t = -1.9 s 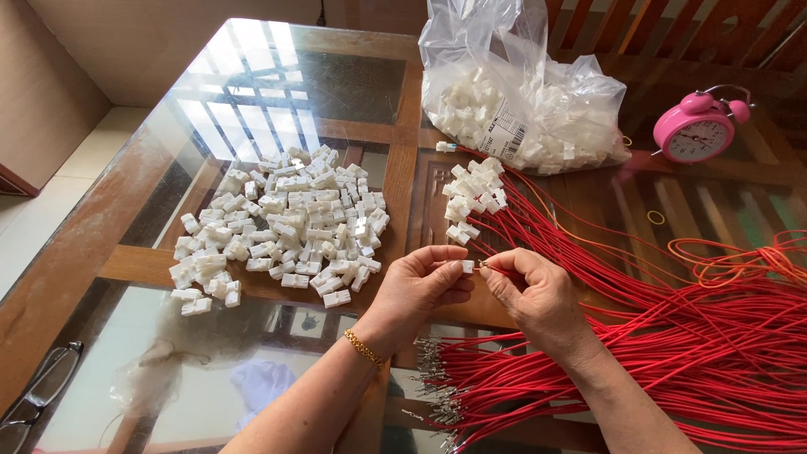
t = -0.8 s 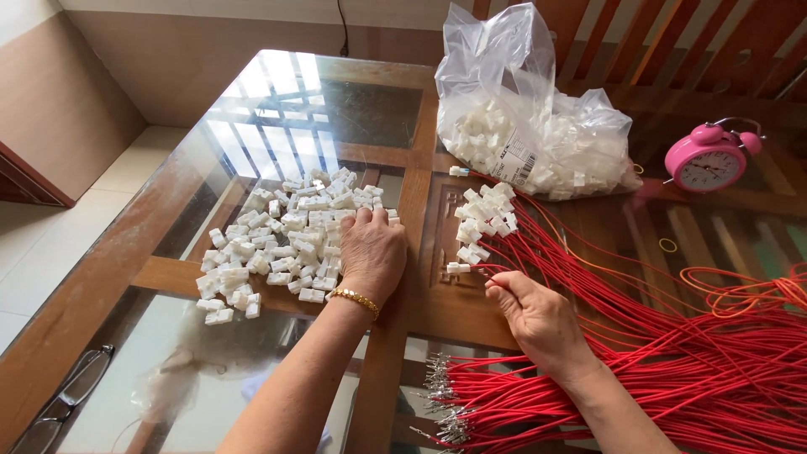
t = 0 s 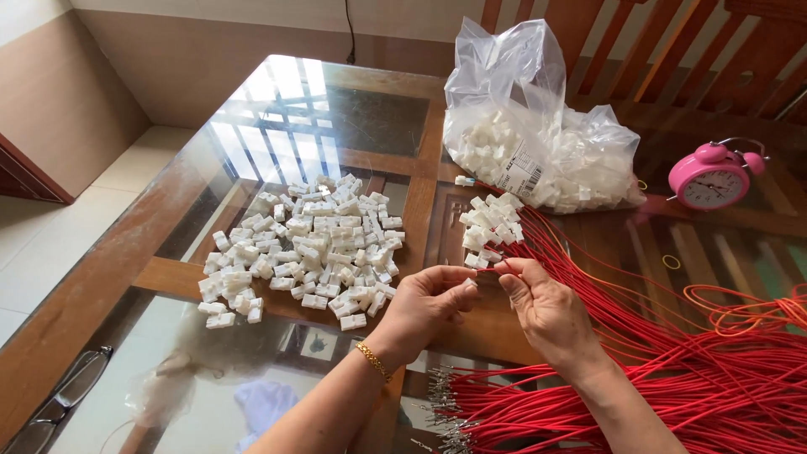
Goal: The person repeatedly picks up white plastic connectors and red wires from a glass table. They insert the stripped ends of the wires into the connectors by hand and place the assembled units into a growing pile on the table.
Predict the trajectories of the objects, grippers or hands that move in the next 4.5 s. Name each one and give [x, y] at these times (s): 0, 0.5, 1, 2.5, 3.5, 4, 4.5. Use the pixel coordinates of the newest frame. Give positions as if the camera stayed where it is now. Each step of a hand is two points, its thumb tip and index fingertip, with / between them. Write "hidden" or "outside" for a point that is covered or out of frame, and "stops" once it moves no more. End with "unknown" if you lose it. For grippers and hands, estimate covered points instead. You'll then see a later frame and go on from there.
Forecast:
red wire with metal tip: [496, 270] [500, 291] [509, 286] [501, 297] stops
left hand: [476, 288]/[476, 275] [470, 292]/[476, 277] [460, 281]/[473, 272] [467, 283]/[460, 265] [461, 279]/[472, 269] [467, 284]/[477, 273] [470, 285]/[479, 275]
right hand: [502, 275]/[496, 266] [500, 298]/[499, 292] [517, 289]/[516, 293] [508, 298]/[509, 305] stops

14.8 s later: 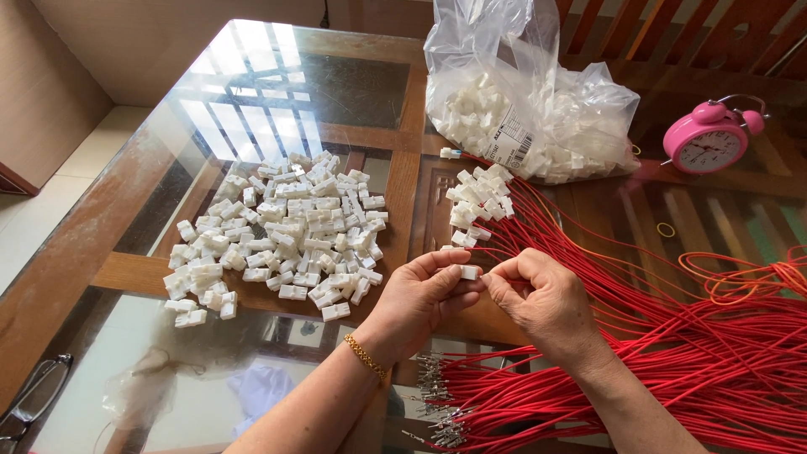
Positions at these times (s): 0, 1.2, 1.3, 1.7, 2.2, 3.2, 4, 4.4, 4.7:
red wire with metal tip: [484, 275] [487, 276] [487, 276] [484, 278] [500, 266] [494, 269] [488, 274] stops
left hand: [459, 268]/[470, 254] [462, 266]/[470, 253] [462, 267]/[470, 254] [460, 269]/[471, 252] [451, 264]/[463, 247] [445, 254]/[467, 246] [455, 261]/[478, 254] stops
right hand: [489, 281]/[491, 284] [492, 280]/[494, 282] [493, 279]/[495, 282] [492, 283]/[493, 288] [508, 268]/[510, 273] [498, 272]/[502, 273] [490, 280]/[493, 279] stops

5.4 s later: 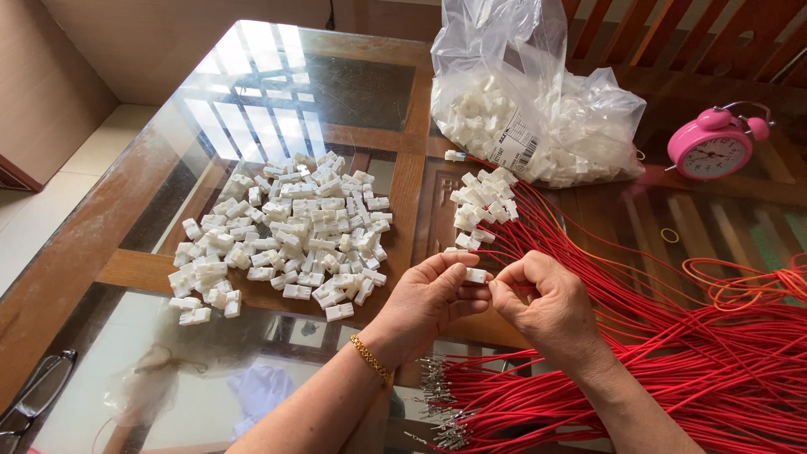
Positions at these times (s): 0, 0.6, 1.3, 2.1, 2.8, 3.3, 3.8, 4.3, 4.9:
white plastic connector: [475, 275] [476, 274] [459, 256] [459, 256] [459, 256] [459, 256] [459, 256] hidden hidden
red wire with metal tip: [493, 280] [489, 277] [495, 261] [495, 261] hidden hidden hidden hidden hidden
left hand: [464, 265]/[479, 257] [465, 266]/[480, 260] [385, 276]/[392, 253] [398, 278]/[397, 268] [457, 267]/[465, 257] [465, 269]/[469, 265] [450, 264]/[464, 249] [449, 263]/[456, 243] [452, 262]/[454, 245]
right hand: [494, 289]/[496, 290] [490, 284]/[490, 284] [509, 270]/[509, 248] [493, 357]/[508, 351] [502, 283]/[498, 282] [494, 288]/[492, 291] [498, 279]/[493, 276] [500, 283]/[502, 280] [499, 284]/[502, 279]

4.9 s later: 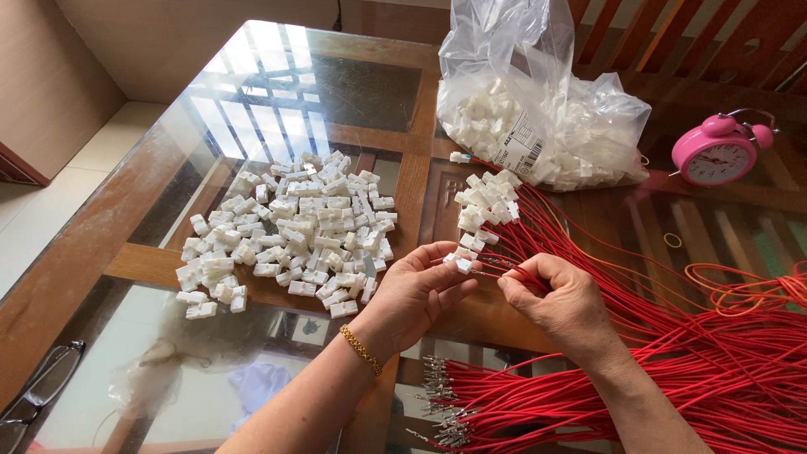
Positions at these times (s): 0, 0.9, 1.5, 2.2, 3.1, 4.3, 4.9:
white plastic connector: hidden hidden hidden hidden [441, 248] [460, 265] [464, 271]
left hand: [457, 261]/[459, 245] [465, 268]/[465, 253] [469, 275]/[469, 258] [446, 262]/[446, 236] [454, 264]/[446, 237] [465, 271]/[474, 247] [476, 283]/[472, 260]
right hand: [503, 284]/[505, 279] [496, 283]/[497, 278] [494, 284]/[499, 280] [516, 256]/[512, 252] [504, 267]/[502, 268] [510, 269]/[508, 270] [520, 279]/[519, 286]

